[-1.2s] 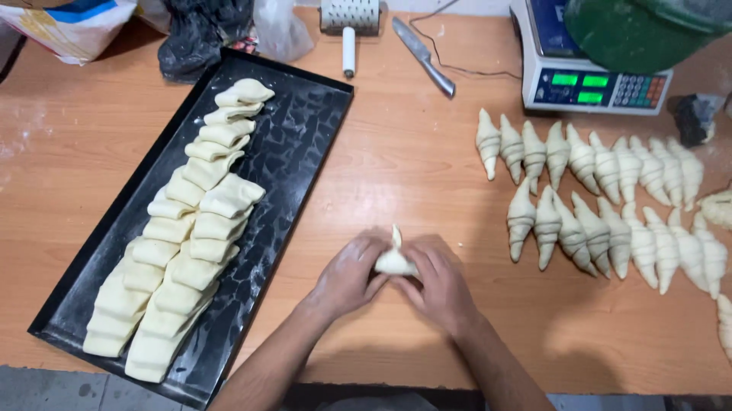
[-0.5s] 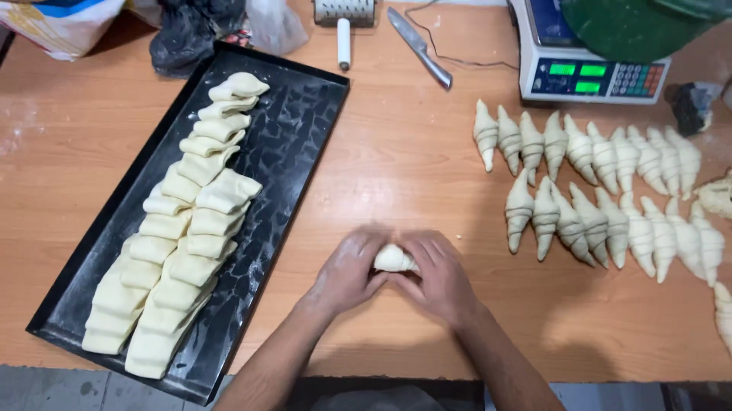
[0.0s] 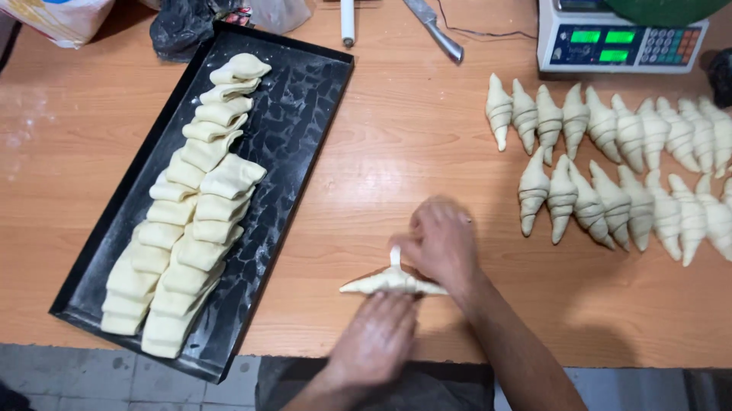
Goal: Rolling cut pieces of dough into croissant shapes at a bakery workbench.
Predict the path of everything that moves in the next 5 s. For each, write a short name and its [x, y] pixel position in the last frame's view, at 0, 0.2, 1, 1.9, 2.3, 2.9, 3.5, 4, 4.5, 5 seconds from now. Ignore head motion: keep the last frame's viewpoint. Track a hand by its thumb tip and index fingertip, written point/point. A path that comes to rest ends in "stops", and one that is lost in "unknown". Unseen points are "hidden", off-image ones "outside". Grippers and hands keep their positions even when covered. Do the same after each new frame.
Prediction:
rolled dough croissant: [393, 282] [395, 280] [521, 290] hidden hidden hidden [708, 298] stops
triangular piece of dough: [232, 176] [232, 176] [232, 176] [232, 176] [232, 176] [272, 153] [346, 257] [382, 273] [399, 274] [351, 259]
left hand: [410, 338]/[411, 304] [442, 293]/[411, 236] [436, 232]/[416, 208] [355, 244]/[350, 236] [344, 237]/[339, 221] [310, 222]/[323, 210] [313, 263]/[350, 256] [360, 277]/[370, 265] [408, 280]/[418, 250] [293, 180]/[296, 195]
right hand: [391, 239]/[420, 231] [434, 232]/[458, 238] [519, 269]/[509, 258] [216, 218]/[198, 204] [216, 172]/[228, 162] [267, 126]/[264, 131] [327, 279]/[331, 261] [406, 256]/[402, 249] [443, 286]/[426, 253] [428, 317]/[421, 323]

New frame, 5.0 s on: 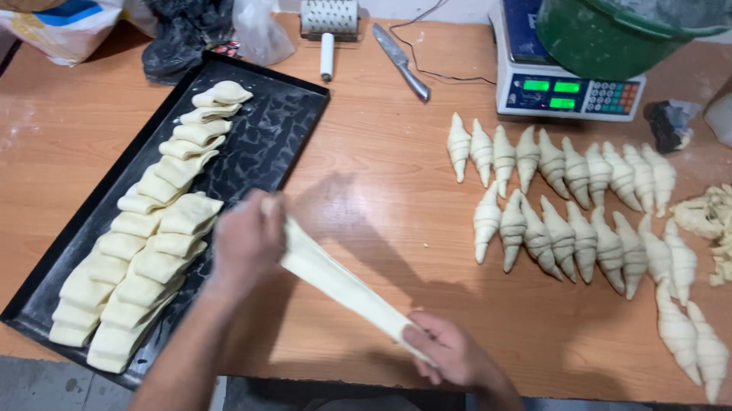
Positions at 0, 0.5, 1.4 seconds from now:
triangular piece of dough: [332, 277] [320, 257] [359, 193]
left hand: [277, 198]/[279, 213] [312, 235]/[313, 205] [327, 158]/[344, 129]
right hand: [405, 336]/[399, 343] [441, 289]/[449, 274] [388, 144]/[381, 108]

